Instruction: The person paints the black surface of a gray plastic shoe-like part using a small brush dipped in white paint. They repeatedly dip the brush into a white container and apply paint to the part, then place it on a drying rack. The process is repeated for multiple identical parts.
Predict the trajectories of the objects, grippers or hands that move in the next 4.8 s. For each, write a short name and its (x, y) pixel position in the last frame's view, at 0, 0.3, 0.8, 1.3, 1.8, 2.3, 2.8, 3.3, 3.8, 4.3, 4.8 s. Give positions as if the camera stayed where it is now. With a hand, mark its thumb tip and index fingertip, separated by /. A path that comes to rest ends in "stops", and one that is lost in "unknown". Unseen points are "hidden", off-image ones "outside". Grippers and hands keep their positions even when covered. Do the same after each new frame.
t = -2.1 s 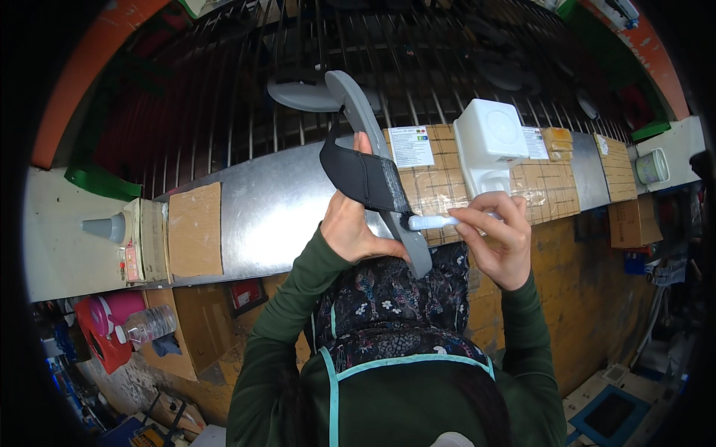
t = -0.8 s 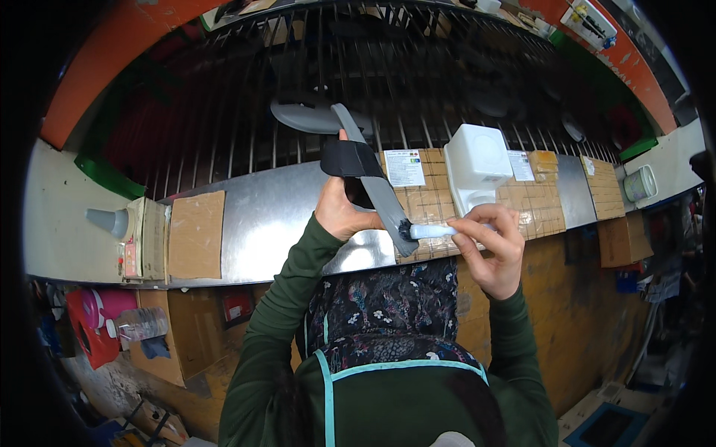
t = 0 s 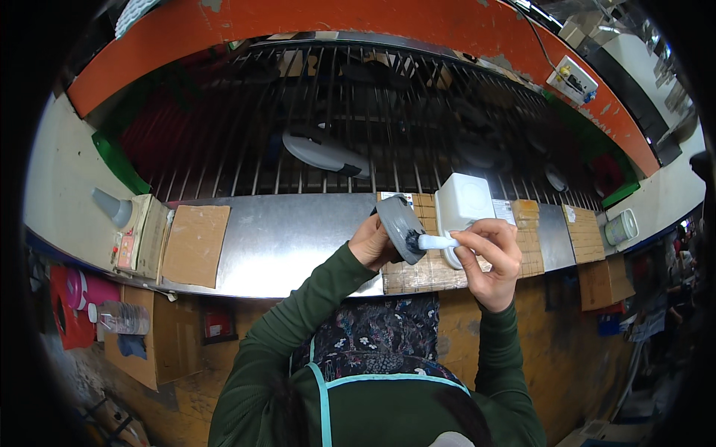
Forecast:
gray sandal with black strap: (399, 229) (409, 240) (424, 272) (424, 279) (423, 283) (421, 282) (417, 291) (402, 287) (382, 234) (360, 216) (372, 234)
small white brush with dark bristles: (452, 241) (452, 236) (446, 238) (444, 245) (445, 252) (448, 260) (428, 234) (434, 253) (477, 289) (475, 279) (485, 265)
left hand: (387, 220)/(410, 212) (392, 224)/(426, 227) (386, 229)/(438, 253) (380, 224)/(438, 255) (379, 229)/(436, 257) (377, 226)/(430, 259) (411, 270)/(427, 263) (380, 250)/(410, 251) (303, 205)/(363, 203) (338, 222)/(334, 202) (348, 243)/(346, 220)
right hand: (453, 249)/(454, 233) (454, 244)/(453, 229) (450, 242)/(447, 231) (448, 248)/(446, 237) (450, 254)/(446, 243) (452, 263)/(449, 251) (435, 242)/(431, 231) (442, 259)/(440, 246) (457, 290)/(461, 258) (468, 282)/(475, 275) (484, 267)/(486, 265)

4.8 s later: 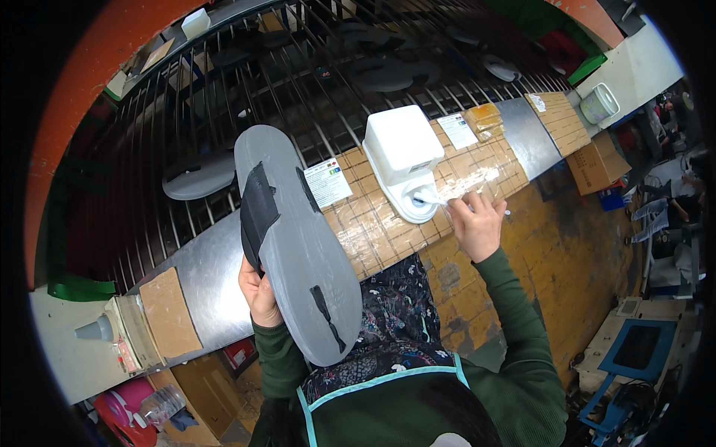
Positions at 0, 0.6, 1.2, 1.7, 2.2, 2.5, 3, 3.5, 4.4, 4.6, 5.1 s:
gray sandal with black strap: (296, 240) (327, 229) (312, 239) (316, 241) (317, 245) (314, 245) (312, 239) (306, 235) stops
small white brush with dark bristles: (453, 205) (429, 210) (361, 229) (363, 196) (365, 209) (364, 215) (368, 224) (366, 234) (364, 226) stops
left hand: (271, 270)/(266, 236) (315, 251)/(304, 228) (317, 276)/(300, 254) (319, 281)/(303, 261) (319, 284)/(303, 266) (317, 283)/(301, 261) (313, 277)/(297, 259) (306, 273)/(291, 251) (304, 268)/(287, 249) (302, 266)/(285, 244) (306, 266)/(289, 241)
right hand: (453, 206)/(454, 204) (431, 218)/(432, 211) (362, 235)/(358, 219) (368, 205)/(360, 187) (374, 215)/(359, 200) (374, 221)/(358, 207) (379, 229)/(362, 217) (376, 237)/(361, 227) (380, 232)/(364, 217) stops

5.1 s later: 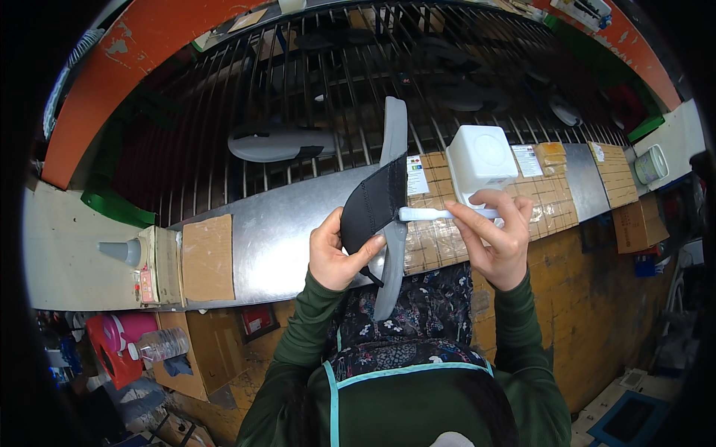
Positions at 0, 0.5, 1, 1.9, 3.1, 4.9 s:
gray sandal with black strap: (388, 208) (386, 206) (378, 199) (391, 207) (342, 193) (348, 160)
small white brush with dark bristles: (450, 213) (446, 225) (439, 235) (444, 192) (431, 242) (445, 230)
left hand: (381, 240)/(370, 214) (380, 237)/(367, 208) (373, 222)/(358, 199) (379, 237)/(362, 192) (362, 223)/(333, 199) (357, 180)/(336, 167)
right hand: (458, 221)/(450, 205) (450, 231)/(444, 216) (444, 241)/(437, 227) (442, 209)/(439, 191) (433, 247)/(427, 231) (448, 237)/(441, 223)

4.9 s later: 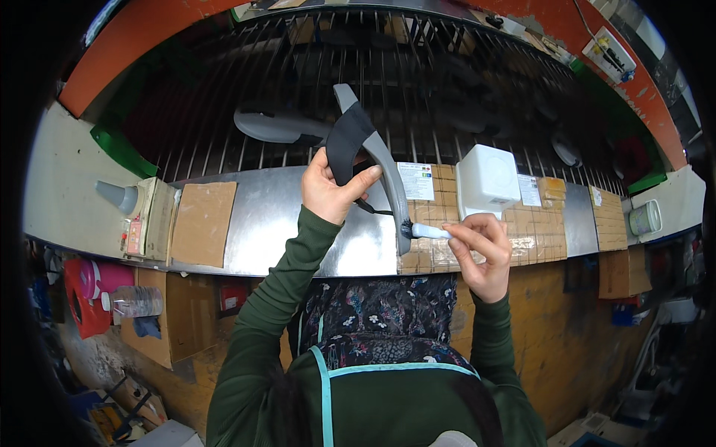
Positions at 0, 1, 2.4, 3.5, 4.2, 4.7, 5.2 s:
gray sandal with black strap: (371, 151) (405, 172) (353, 175) (387, 203) (350, 186) (355, 175) (356, 170)
small white brush with dark bristles: (449, 235) (461, 192) (408, 239) (448, 156) (388, 269) (399, 244) (470, 206)
left hand: (376, 171)/(358, 156) (387, 146)/(390, 153) (320, 170)/(344, 159) (364, 231)/(377, 179) (330, 212)/(343, 187) (333, 178)/(344, 163) (364, 182)/(343, 169)
right hand: (450, 243)/(447, 227) (466, 201)/(461, 184) (416, 245)/(411, 224) (453, 171)/(454, 151) (399, 271)/(390, 254) (405, 253)/(399, 236) (469, 212)/(449, 225)

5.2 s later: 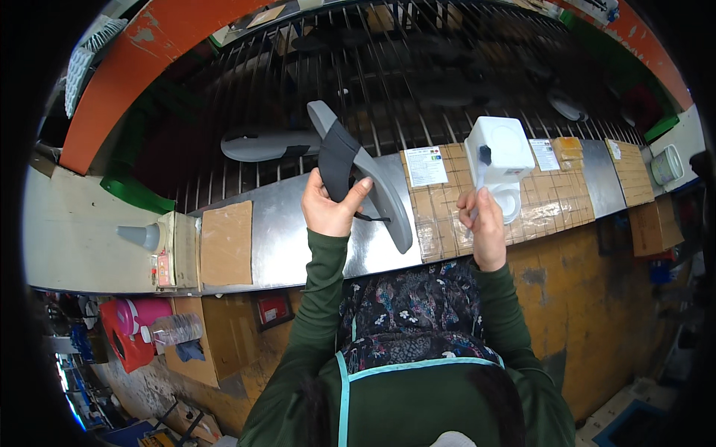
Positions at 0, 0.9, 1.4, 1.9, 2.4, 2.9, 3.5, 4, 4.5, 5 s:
gray sandal with black strap: (358, 168) (290, 158) (307, 159) (309, 159) (197, 151) (185, 173) hidden hidden hidden hidden
gray sandal with black strap: (271, 145) (271, 145) (271, 145) (271, 145) (271, 145) (271, 145) (271, 145) (269, 137) (372, 201) (374, 217)
small white brush with dark bristles: (481, 182) (446, 209) (449, 214) (449, 215) (455, 219) (463, 225) (463, 222) (517, 237) (528, 214) (528, 212)
left hand: (368, 179)/(346, 170) (263, 167)/(276, 157) (276, 166)/(291, 157) (261, 180)/(274, 161) (171, 146)/(185, 140) (172, 174)/(184, 169) (174, 172)/(187, 170) (262, 140)/(246, 124) (366, 225)/(348, 170) (393, 266)/(388, 234)
right hand: (481, 189)/(463, 206) (429, 219)/(437, 222) (436, 218)/(443, 223) (435, 219)/(441, 224) (443, 224)/(451, 227) (454, 228)/(463, 232) (453, 233)/(463, 233) (521, 241)/(515, 239) (522, 214)/(523, 210) (521, 215)/(524, 209)

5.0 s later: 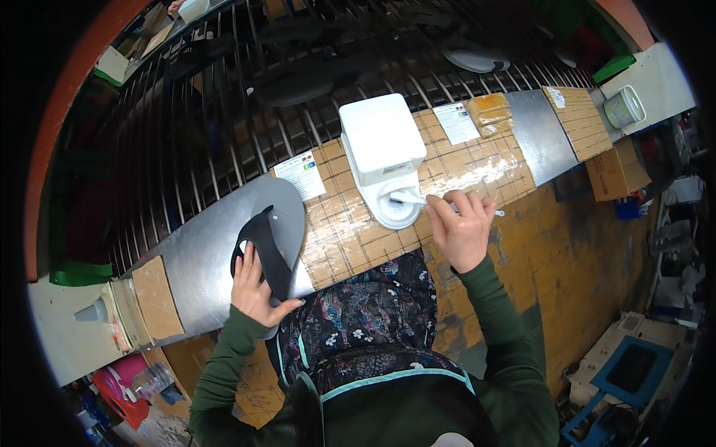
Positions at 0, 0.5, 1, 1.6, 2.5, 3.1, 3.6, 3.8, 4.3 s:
gray sandal with black strap: (272, 240) (250, 247) (309, 229) (300, 231) (300, 229) (284, 230) (287, 229) (285, 229) (280, 223)
small white brush with dark bristles: (439, 203) (435, 213) (395, 204) (316, 208) (326, 160) (323, 173) (323, 181) (324, 184) (318, 193)
left hand: (296, 293)/(283, 261) (212, 295)/(233, 245) (253, 265)/(290, 214) (268, 302)/(295, 234) (278, 290)/(287, 230) (258, 302)/(283, 240) (245, 294)/(276, 222) (239, 290)/(272, 218) (232, 275)/(267, 207)
right hand: (431, 208)/(432, 201) (441, 210)/(437, 218) (396, 216)/(399, 204) (313, 214)/(308, 192) (328, 166)/(321, 150) (326, 183)/(319, 164) (325, 190)/(318, 172) (330, 188)/(318, 174) (323, 200)/(312, 185)

